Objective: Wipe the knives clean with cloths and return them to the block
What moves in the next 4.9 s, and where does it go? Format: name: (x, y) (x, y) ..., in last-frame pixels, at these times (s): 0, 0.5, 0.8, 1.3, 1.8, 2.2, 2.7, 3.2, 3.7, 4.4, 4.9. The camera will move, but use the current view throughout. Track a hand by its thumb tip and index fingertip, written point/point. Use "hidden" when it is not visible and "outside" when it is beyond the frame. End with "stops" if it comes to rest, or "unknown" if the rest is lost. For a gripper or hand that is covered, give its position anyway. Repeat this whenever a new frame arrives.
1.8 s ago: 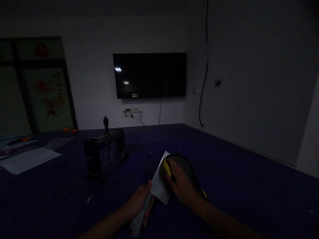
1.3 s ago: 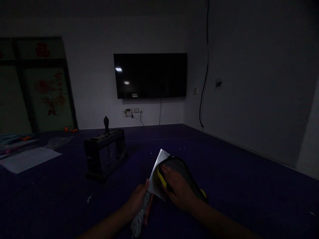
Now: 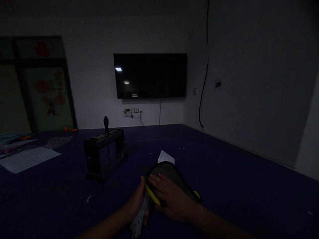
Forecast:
steel cleaver with grey marbled handle: (149, 188) (148, 181) (147, 180) (147, 181) (149, 185) (149, 185) (149, 185) (148, 183) (144, 179) (145, 179) (149, 186)
left hand: (141, 177)/(152, 207) (138, 174)/(150, 198) (138, 173)/(149, 194) (138, 174)/(150, 196) (140, 177)/(150, 205) (140, 176)/(151, 204) (141, 176)/(152, 204) (139, 177)/(149, 204) (136, 175)/(146, 196) (137, 174)/(147, 193) (144, 178)/(153, 198)
right hand: (156, 210)/(146, 189) (159, 205)/(150, 189) (161, 202)/(152, 188) (160, 203)/(151, 186) (158, 213)/(145, 190) (159, 212)/(145, 189) (156, 209)/(144, 186) (156, 206)/(144, 185) (154, 201)/(146, 182) (157, 200)/(151, 181) (153, 205)/(147, 180)

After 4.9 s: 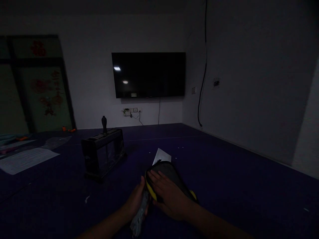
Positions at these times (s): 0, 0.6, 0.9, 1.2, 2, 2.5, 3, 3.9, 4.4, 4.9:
grey and yellow cleaning cloth: (168, 181) (168, 180) (168, 179) (170, 179) (170, 178) (170, 179) (171, 179) (173, 177) stops
left hand: (143, 178)/(152, 198) (138, 173)/(149, 193) (140, 175)/(150, 195) (144, 177)/(151, 196) (148, 178)/(153, 199) (148, 179)/(153, 199) (145, 177)/(154, 193) (151, 181)/(156, 201) (149, 180)/(157, 199) (148, 180)/(157, 199)
right hand: (152, 204)/(146, 180) (155, 192)/(152, 172) (155, 193)/(152, 172) (155, 194)/(150, 173) (155, 194)/(150, 174) (154, 195)/(150, 173) (157, 184)/(159, 168) (155, 190)/(154, 168) (157, 184)/(157, 166) (162, 176)/(166, 162)

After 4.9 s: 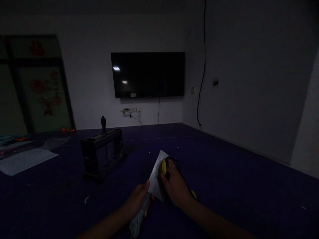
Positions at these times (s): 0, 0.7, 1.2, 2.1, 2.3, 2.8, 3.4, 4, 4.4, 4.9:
left hand: (147, 180)/(156, 199) (151, 182)/(156, 202) (149, 181)/(156, 202) (151, 182)/(156, 202) (151, 182)/(156, 202) (152, 182)/(157, 201) stops
right hand: (161, 176)/(165, 161) (156, 183)/(156, 164) (163, 172)/(165, 158) (162, 174)/(163, 159) (162, 174)/(163, 160) (158, 182)/(157, 164) (165, 170)/(168, 157) (165, 168)/(168, 156) unknown

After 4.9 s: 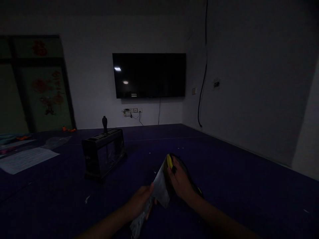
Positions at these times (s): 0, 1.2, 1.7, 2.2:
grey and yellow cleaning cloth: (180, 175) (179, 177) (176, 177) (174, 178)
right hand: (168, 168)/(170, 156) (162, 175)/(165, 161) unknown

